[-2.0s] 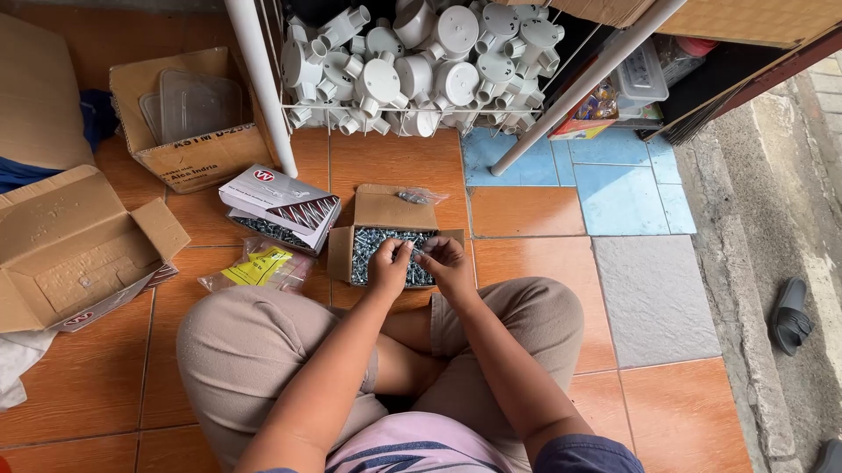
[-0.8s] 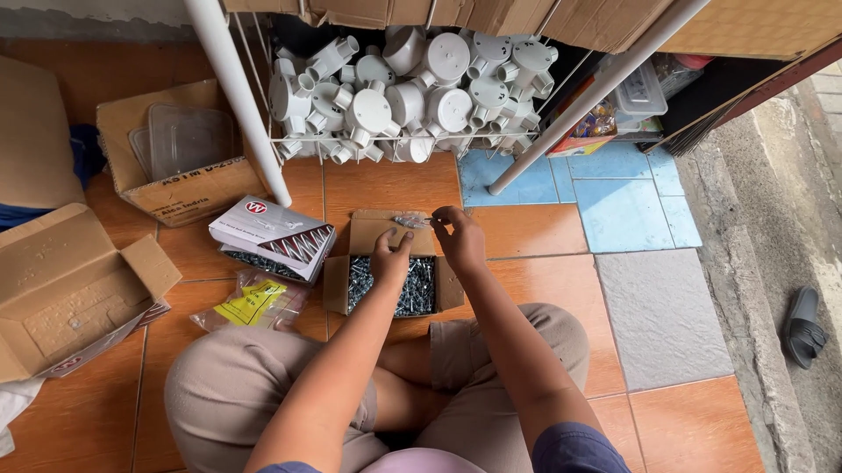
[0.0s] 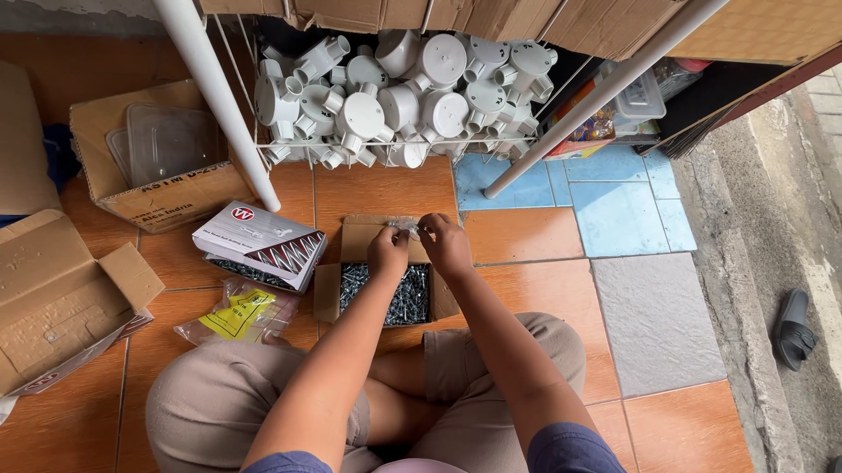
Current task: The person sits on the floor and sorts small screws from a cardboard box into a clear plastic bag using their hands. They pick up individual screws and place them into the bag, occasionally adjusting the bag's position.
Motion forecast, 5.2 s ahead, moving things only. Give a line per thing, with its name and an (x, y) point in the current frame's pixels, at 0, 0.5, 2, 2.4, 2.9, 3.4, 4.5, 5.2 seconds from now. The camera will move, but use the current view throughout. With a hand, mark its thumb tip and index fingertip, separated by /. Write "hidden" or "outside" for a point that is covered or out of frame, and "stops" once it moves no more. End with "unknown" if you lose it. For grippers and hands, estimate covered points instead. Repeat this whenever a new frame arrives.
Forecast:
small clear plastic bag of hardware: (407, 227) (406, 230) (408, 244) (408, 244) (408, 244) (408, 244) (408, 244) (405, 233)
handful of small silver screws: (395, 238) (387, 246) (398, 307) (396, 307) (392, 308) (393, 306) (388, 301) (398, 298)
left hand: (408, 233)/(404, 235) (399, 236)/(399, 243) (413, 299)/(410, 303) (410, 301)/(410, 307) (406, 303)/(408, 309) (404, 302)/(406, 309) (401, 297)/(401, 299) (411, 297)/(409, 293)
right hand: (422, 234)/(421, 228) (429, 236)/(418, 230) (418, 295)/(419, 280) (422, 305)/(425, 279) (420, 305)/(418, 288) (416, 307)/(417, 293) (410, 298)/(410, 291) (425, 246)/(428, 236)

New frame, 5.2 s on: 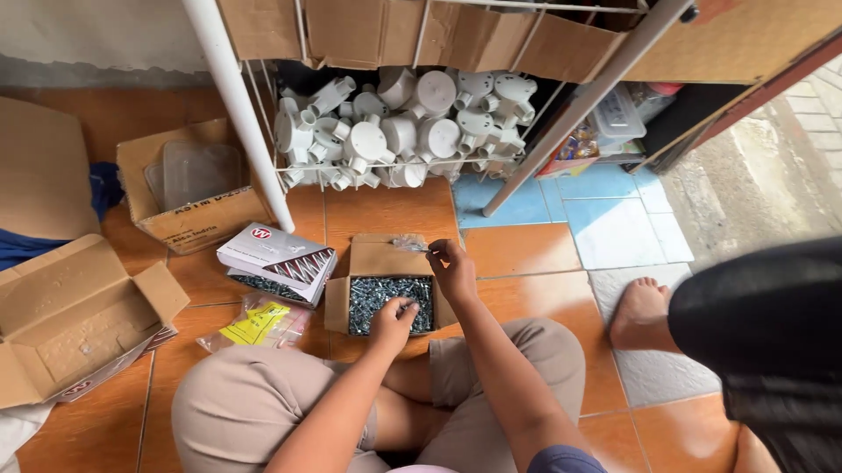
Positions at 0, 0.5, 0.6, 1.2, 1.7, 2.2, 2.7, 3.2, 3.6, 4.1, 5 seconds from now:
handful of small silver screws: (404, 309) (406, 307) (406, 308) (407, 310) (406, 310) (408, 310) (407, 312) (398, 307) (396, 307) (385, 295) (388, 318)
left hand: (416, 307)/(414, 305) (419, 307)/(418, 305) (420, 307)/(419, 306) (420, 309)/(419, 307) (420, 308)/(419, 306) (420, 309)/(419, 307) (420, 308)/(419, 307) (413, 301)/(413, 302) (411, 297)/(410, 300) (348, 263)/(390, 259) (394, 294)/(398, 305)
right hand: (429, 258)/(431, 248) (427, 252)/(429, 242) (428, 253)/(428, 244) (429, 256)/(428, 247) (425, 262)/(422, 253) (420, 260)/(423, 255) (426, 267)/(426, 257) (426, 262)/(429, 251) (432, 257)/(430, 249) (430, 268)/(428, 263) (417, 307)/(419, 299)

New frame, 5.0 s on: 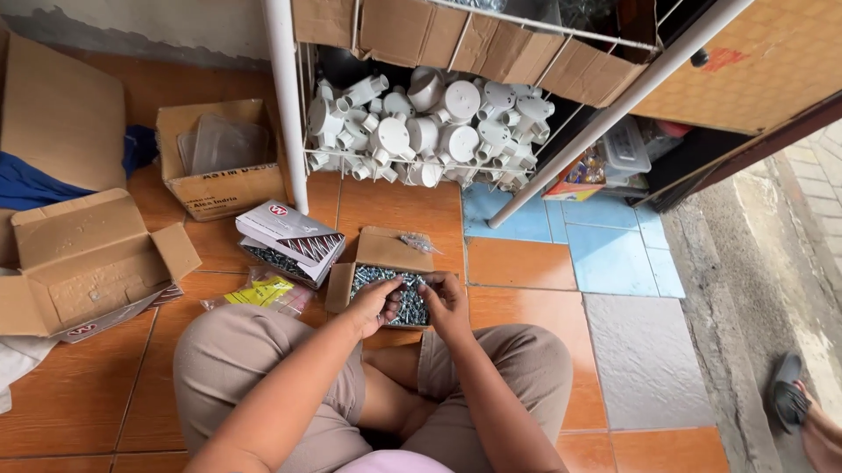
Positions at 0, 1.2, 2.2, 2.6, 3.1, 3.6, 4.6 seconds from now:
left hand: (400, 274)/(403, 286) (404, 296)/(405, 302) stops
right hand: (421, 287)/(423, 280) (412, 291)/(410, 298) (409, 292)/(410, 294) stops

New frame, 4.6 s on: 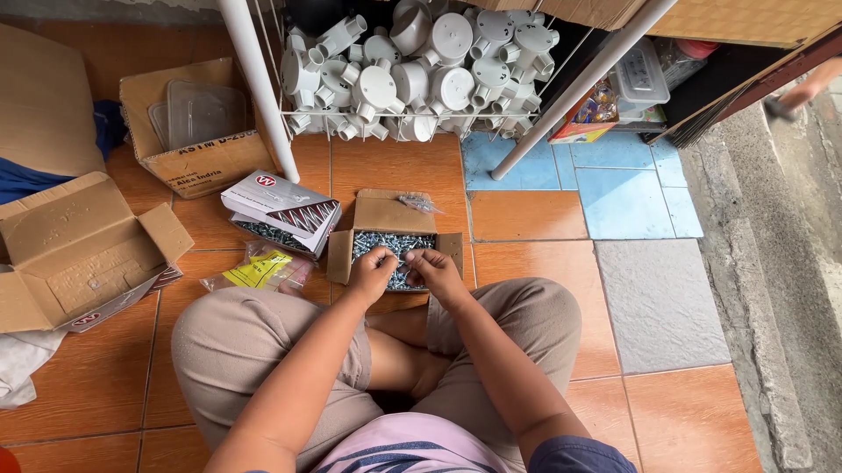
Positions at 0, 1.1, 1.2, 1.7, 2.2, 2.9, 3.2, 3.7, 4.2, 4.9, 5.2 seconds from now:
handful of small silver screws: (384, 261) (381, 252) (383, 252) (383, 253) (384, 253) (384, 254) (386, 254) (387, 254) (397, 220) (400, 215) (388, 214)
left hand: (394, 261)/(396, 265) (377, 238)/(384, 255) (377, 236)/(385, 254) (378, 235)/(387, 253) (378, 235)/(386, 253) (379, 238)/(387, 256) (380, 238)/(388, 256) (381, 238)/(390, 256) (417, 214)/(405, 221) (414, 212)/(415, 216) (403, 199)/(402, 210)
right hand: (409, 256)/(406, 257) (432, 210)/(433, 199) (431, 211)/(432, 201) (426, 215)/(426, 205) (425, 218)/(427, 207) (431, 209)/(443, 208) (427, 220)/(429, 212) (430, 220)/(428, 208) (424, 209)/(433, 207) (420, 204)/(423, 191) (426, 196)/(424, 189)

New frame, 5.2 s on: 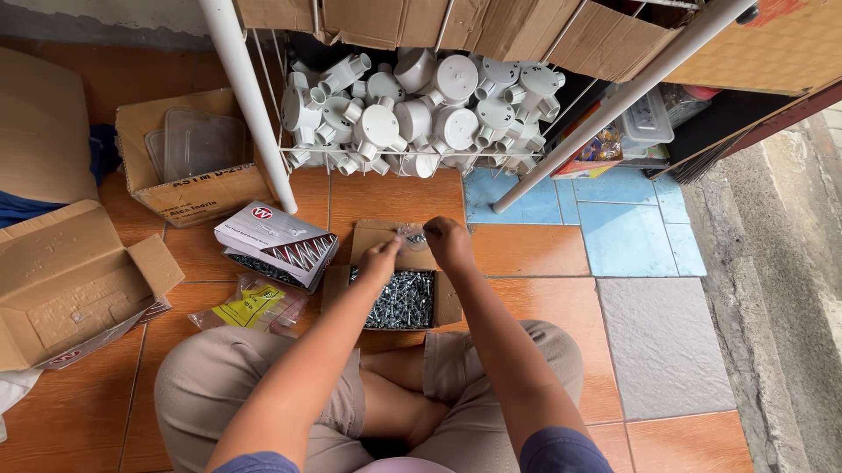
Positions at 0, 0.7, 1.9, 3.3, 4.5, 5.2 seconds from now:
handful of small silver screws: (389, 252) (381, 300) (397, 313) (387, 304) stops
left hand: (404, 238)/(404, 247) (347, 256)/(400, 266) (404, 314)/(403, 316) (394, 302)/(396, 309) (400, 299)/(400, 302) (390, 290)/(397, 300)
right hand: (428, 234)/(427, 227) (403, 294)/(402, 274) (406, 303)/(410, 304) (400, 310)/(403, 304) (421, 261)/(426, 255) (414, 258)/(415, 252)

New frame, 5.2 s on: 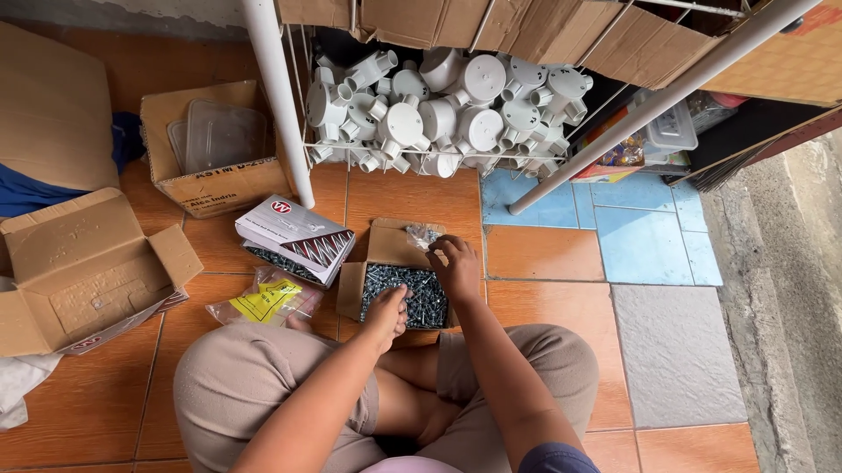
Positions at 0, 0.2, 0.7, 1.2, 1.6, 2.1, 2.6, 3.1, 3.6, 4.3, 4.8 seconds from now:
left hand: (403, 285)/(410, 295) (391, 279)/(396, 287) (398, 288)/(392, 261) (418, 304)/(424, 293) (418, 303)/(421, 301) (417, 307)/(419, 307) (413, 305)/(413, 302) stops
right hand: (428, 254)/(430, 248) (429, 255)/(432, 244) (422, 273)/(421, 265) (429, 300)/(426, 293) (435, 300)/(435, 295) (424, 312)/(425, 295) (422, 311)/(424, 312) (424, 308)/(423, 303) (424, 306)/(422, 304) (423, 301)/(422, 300) (426, 298)/(424, 301)

